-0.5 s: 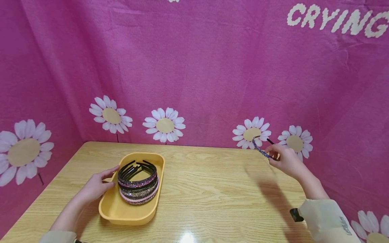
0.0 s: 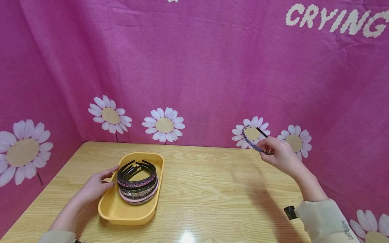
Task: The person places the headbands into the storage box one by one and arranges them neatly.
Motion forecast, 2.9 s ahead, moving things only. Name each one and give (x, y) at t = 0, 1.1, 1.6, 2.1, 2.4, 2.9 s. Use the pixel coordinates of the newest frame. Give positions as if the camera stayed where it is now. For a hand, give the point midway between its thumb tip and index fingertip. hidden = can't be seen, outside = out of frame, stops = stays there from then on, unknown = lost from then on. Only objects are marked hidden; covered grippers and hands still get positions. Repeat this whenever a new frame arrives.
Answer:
blue glitter headband: (253, 144) (209, 137) (183, 138) (154, 143) (143, 147) hidden
right hand: (259, 150) (220, 144) (197, 144) (169, 148) (158, 153) unknown

